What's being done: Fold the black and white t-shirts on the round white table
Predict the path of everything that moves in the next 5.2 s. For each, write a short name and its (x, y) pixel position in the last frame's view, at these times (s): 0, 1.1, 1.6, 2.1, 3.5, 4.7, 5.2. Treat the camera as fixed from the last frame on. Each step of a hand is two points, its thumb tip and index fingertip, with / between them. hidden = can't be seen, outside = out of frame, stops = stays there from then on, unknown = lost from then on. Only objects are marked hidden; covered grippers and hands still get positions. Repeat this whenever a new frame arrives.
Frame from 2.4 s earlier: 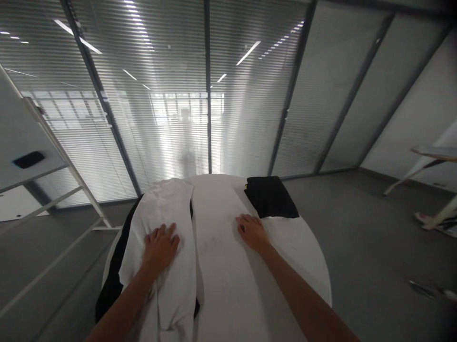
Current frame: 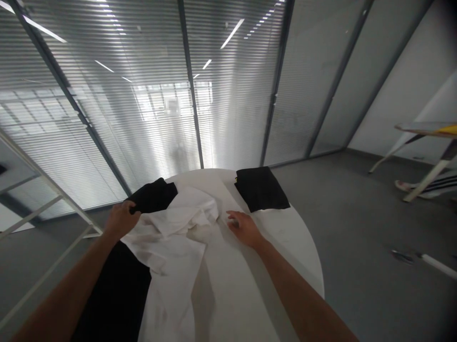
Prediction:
white t-shirt: (171, 255) (174, 244) (166, 243) (164, 220) (210, 213) (204, 239) (199, 239)
left hand: (145, 210)/(142, 202) (186, 173)/(187, 173) (162, 159)/(161, 161) (91, 126)/(95, 131) (132, 141)/(130, 140) (202, 272)/(216, 263) (160, 231)/(164, 227)
right hand: (231, 223)/(227, 213) (203, 212)/(213, 194) unknown

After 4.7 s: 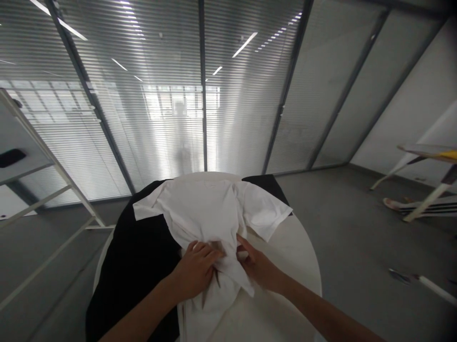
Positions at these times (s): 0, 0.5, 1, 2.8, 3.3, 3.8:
white t-shirt: (211, 237) (207, 237) (209, 244) (206, 271) (206, 271) (205, 255)
left hand: (210, 267)/(223, 259) (175, 225)/(178, 222) unknown
right hand: (239, 261)/(234, 237) (222, 253)/(237, 223) (271, 222)/(272, 216) (252, 244)/(246, 238) (250, 249)/(247, 231) (223, 217)/(224, 210)

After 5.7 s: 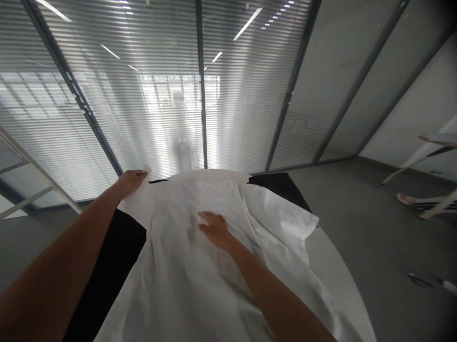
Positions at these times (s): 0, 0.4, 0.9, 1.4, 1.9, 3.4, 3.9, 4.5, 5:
white t-shirt: hidden (212, 269) (212, 265) (212, 265) (219, 265) (225, 260) (229, 261) stops
right hand: (201, 226)/(199, 214) (226, 207)/(222, 199) (215, 220)/(210, 211) (214, 222)/(208, 216) (287, 198)/(292, 196) (310, 188)/(304, 189) (314, 174)/(315, 179) (290, 158)/(293, 163) (257, 181)/(260, 183)

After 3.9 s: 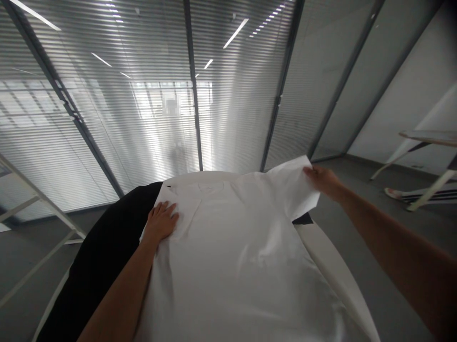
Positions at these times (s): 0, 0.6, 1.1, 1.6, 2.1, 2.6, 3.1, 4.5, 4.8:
right hand: (306, 170)/(307, 175) (282, 155)/(286, 160) (251, 179)/(254, 182) (231, 211)/(235, 211) (240, 182)/(245, 180) (251, 177)/(254, 177) (255, 175)/(259, 174) (264, 194)/(267, 187) (262, 192)/(264, 191)

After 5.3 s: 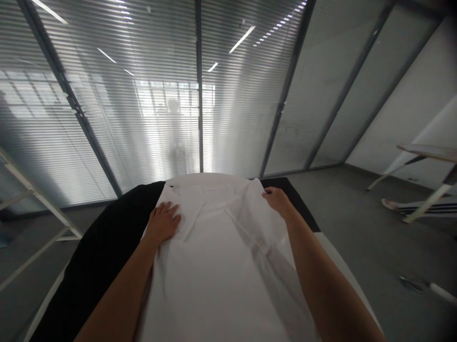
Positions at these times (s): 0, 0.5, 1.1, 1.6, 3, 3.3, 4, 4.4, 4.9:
white t-shirt: (223, 266) (222, 266) (219, 261) (222, 262) (183, 282) (179, 274) (179, 278) (180, 280) (193, 275)
left hand: (179, 215)/(178, 206) (179, 215)/(178, 207) (215, 188)/(219, 195) (223, 183)/(221, 190) (171, 180)/(170, 179) (167, 186)/(167, 185) (161, 190)/(156, 184) (155, 231)/(146, 226) (170, 225)/(171, 218)
right hand: (264, 194)/(263, 191) (257, 190)/(255, 187) (240, 194)/(237, 189) (232, 199)/(225, 195) (161, 251)/(155, 237) (152, 276)/(140, 268) (202, 260)/(194, 262) (213, 224)/(214, 229) (220, 218)/(218, 213)

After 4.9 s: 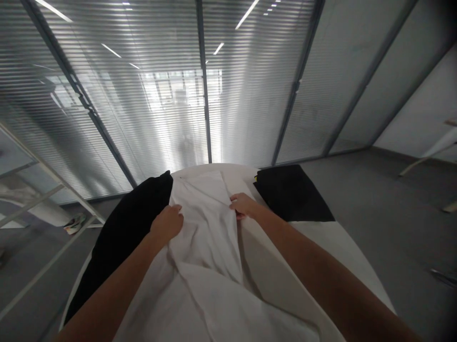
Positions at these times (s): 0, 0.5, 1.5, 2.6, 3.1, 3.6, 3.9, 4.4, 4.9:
white t-shirt: (202, 261) (227, 251) (223, 248) (224, 284) (219, 300) (239, 311) (245, 330) outside (250, 336)
right hand: (228, 209)/(225, 204) (248, 192)/(246, 188) (243, 234)/(240, 219) (271, 285)/(274, 267) (274, 318)/(284, 273) (311, 314)/(300, 268) (320, 341)/(294, 309) outside outside

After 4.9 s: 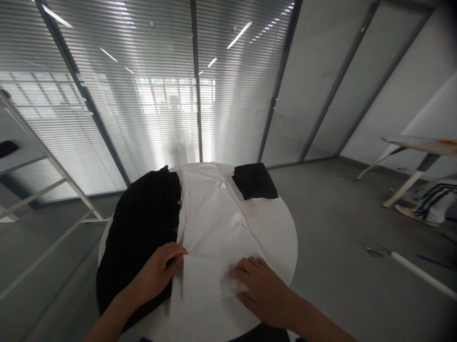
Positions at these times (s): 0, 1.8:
left hand: (181, 255)/(188, 257) (164, 307)/(176, 312)
right hand: (241, 296)/(230, 281) (254, 260)/(249, 262)

